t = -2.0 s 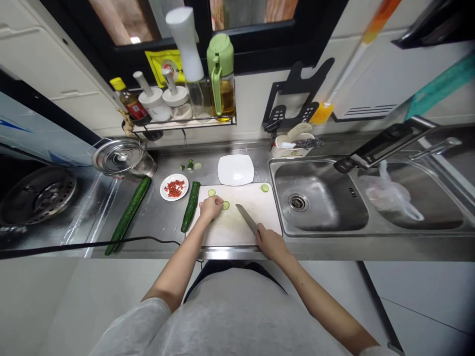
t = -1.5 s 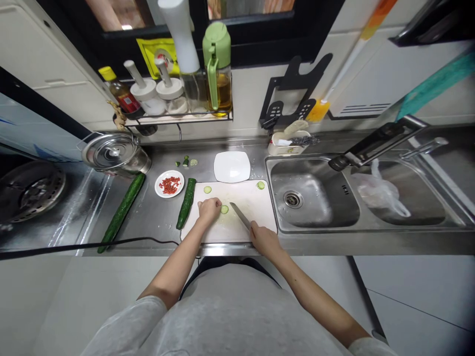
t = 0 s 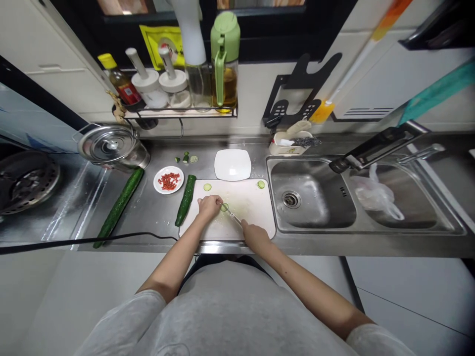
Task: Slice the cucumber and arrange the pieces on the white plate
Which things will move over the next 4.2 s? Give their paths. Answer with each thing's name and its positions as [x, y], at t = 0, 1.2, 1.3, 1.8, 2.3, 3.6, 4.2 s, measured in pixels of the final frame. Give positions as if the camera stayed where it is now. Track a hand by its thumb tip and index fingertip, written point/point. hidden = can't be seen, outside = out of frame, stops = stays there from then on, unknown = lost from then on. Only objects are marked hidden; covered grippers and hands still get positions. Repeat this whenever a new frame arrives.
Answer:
kitchen knife with black handle: [237, 221] [244, 228] [244, 227] [250, 221] stops
thin cucumber slice: [224, 207] [226, 209] [226, 208] [223, 212] [201, 212] stops
thin cucumber slice: [207, 187] [207, 187] [207, 187] [207, 187] [207, 187] [209, 186] [227, 201]
left hand: [218, 204]/[223, 203] [220, 207]/[223, 203] [220, 206]/[224, 202] [220, 210]/[222, 210] [199, 210]/[200, 207] [205, 185]/[206, 184] [223, 199]/[224, 196]
right hand: [249, 232]/[244, 228] [254, 241]/[253, 239] [254, 240]/[253, 239] [257, 230]/[257, 230] stops

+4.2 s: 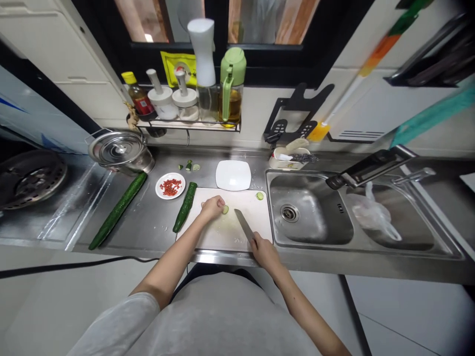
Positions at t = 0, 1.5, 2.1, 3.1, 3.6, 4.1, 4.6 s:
kitchen knife with black handle: [246, 228] [236, 233] [238, 240] [242, 244] [242, 244] [242, 240] [246, 239]
thin cucumber slice: [225, 210] [224, 217] [224, 216] [225, 217] [226, 217] [212, 219] [202, 218]
left hand: [221, 208]/[223, 205] [218, 213]/[221, 212] [218, 214]/[220, 212] [222, 215]/[221, 213] [221, 215]/[225, 213] [209, 219]/[212, 217] [197, 217]/[199, 215]
right hand: [253, 240]/[253, 240] [246, 244]/[241, 239] [246, 247]/[242, 241] [251, 250]/[248, 247] [253, 245]/[253, 243] [259, 239]/[259, 240] [260, 232]/[260, 234]

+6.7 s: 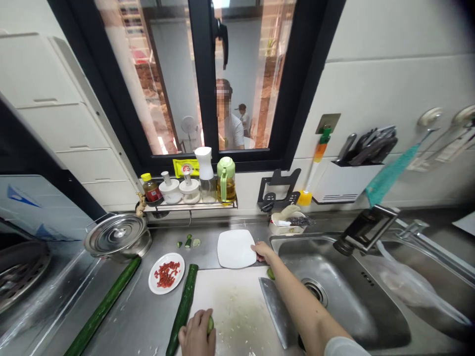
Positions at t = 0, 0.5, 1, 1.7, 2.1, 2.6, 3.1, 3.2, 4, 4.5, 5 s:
white square plate: [237, 248] [240, 265] [250, 316] [244, 328] stops
thin cucumber slice: [210, 323] [208, 324] [205, 324] [205, 324] [205, 324] [205, 324] [205, 324] [206, 324] [238, 327] [238, 314] [238, 305]
left hand: [205, 329]/[211, 309] [211, 291]/[213, 293] [217, 330]/[218, 343] [216, 343]/[217, 355] [215, 343]/[216, 355] [202, 328]/[201, 317] [199, 326]/[203, 320] [200, 325]/[203, 323] [237, 317]/[235, 318] [235, 301]/[234, 307] [241, 304]/[234, 296]
right hand: [250, 246]/[252, 250] [255, 258]/[262, 266] [268, 306]/[278, 319] [268, 317]/[268, 327] [268, 320]/[270, 324] [270, 314]/[272, 320] [267, 322]/[268, 332] [267, 321]/[268, 331] [240, 315]/[239, 322] [242, 308]/[242, 316] [243, 309]/[242, 315]

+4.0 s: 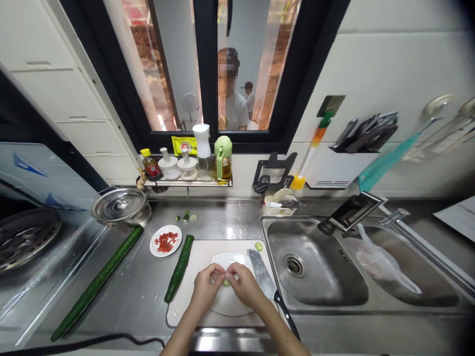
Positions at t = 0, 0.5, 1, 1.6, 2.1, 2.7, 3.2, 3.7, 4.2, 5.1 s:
thin cucumber slice: [226, 280] [226, 270] [227, 264] [226, 261] stops
left hand: [225, 272]/[224, 273] [225, 260]/[224, 266] [229, 263]/[224, 258] [229, 261]/[222, 256] [230, 260]/[222, 253] [231, 261]/[227, 253] [226, 258]/[227, 249] [227, 257]/[223, 247] [228, 258]/[221, 247] [227, 258]/[224, 244]
right hand: [228, 271]/[227, 275] [230, 266]/[230, 271] [231, 266]/[230, 271] [230, 265]/[230, 269] [228, 264]/[230, 269] [233, 263]/[233, 266] [232, 257]/[232, 260] stops

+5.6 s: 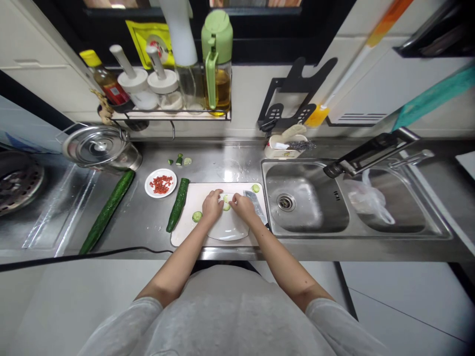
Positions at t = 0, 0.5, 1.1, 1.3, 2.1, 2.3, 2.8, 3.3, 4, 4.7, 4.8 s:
thin cucumber slice: [197, 216] [197, 216] [197, 216] [197, 216] [197, 216] [197, 215] [198, 217] [212, 224] [215, 219] stops
left hand: [220, 201]/[223, 192] [222, 201]/[224, 199] [222, 200]/[224, 197] [216, 199]/[217, 196] [195, 217]/[193, 213] [195, 217]/[194, 213] [194, 218]/[194, 217] [212, 221]/[211, 216] [216, 220]/[211, 210] [218, 221]/[215, 210] [219, 223]/[215, 214]
right hand: [231, 202]/[234, 202] [228, 207]/[231, 207] [229, 206]/[231, 205] [236, 200]/[238, 202] [257, 219]/[256, 220] [254, 221]/[253, 222] [249, 222]/[247, 223] [214, 219]/[214, 218] [221, 224]/[220, 226] [223, 223]/[225, 223] [223, 223]/[227, 223]

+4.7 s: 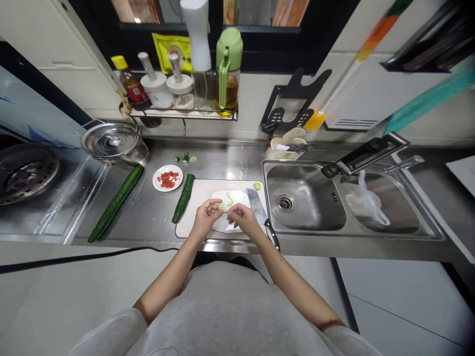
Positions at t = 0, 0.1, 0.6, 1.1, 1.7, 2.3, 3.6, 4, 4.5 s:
thin cucumber slice: [223, 208] [223, 210] [227, 207] [228, 200] stops
left hand: [224, 210]/[221, 201] [224, 212]/[220, 205] [226, 210]/[225, 204] [226, 200]/[227, 197] [226, 199]/[227, 196] [227, 199]/[227, 196] [200, 213]/[197, 208] stops
right hand: [228, 212]/[230, 214] [228, 213]/[231, 213] [231, 208]/[235, 209] [234, 195]/[234, 196] [234, 195]/[235, 195] [234, 195]/[236, 194] [242, 220]/[241, 224] [243, 220]/[241, 223] [239, 220]/[237, 223]

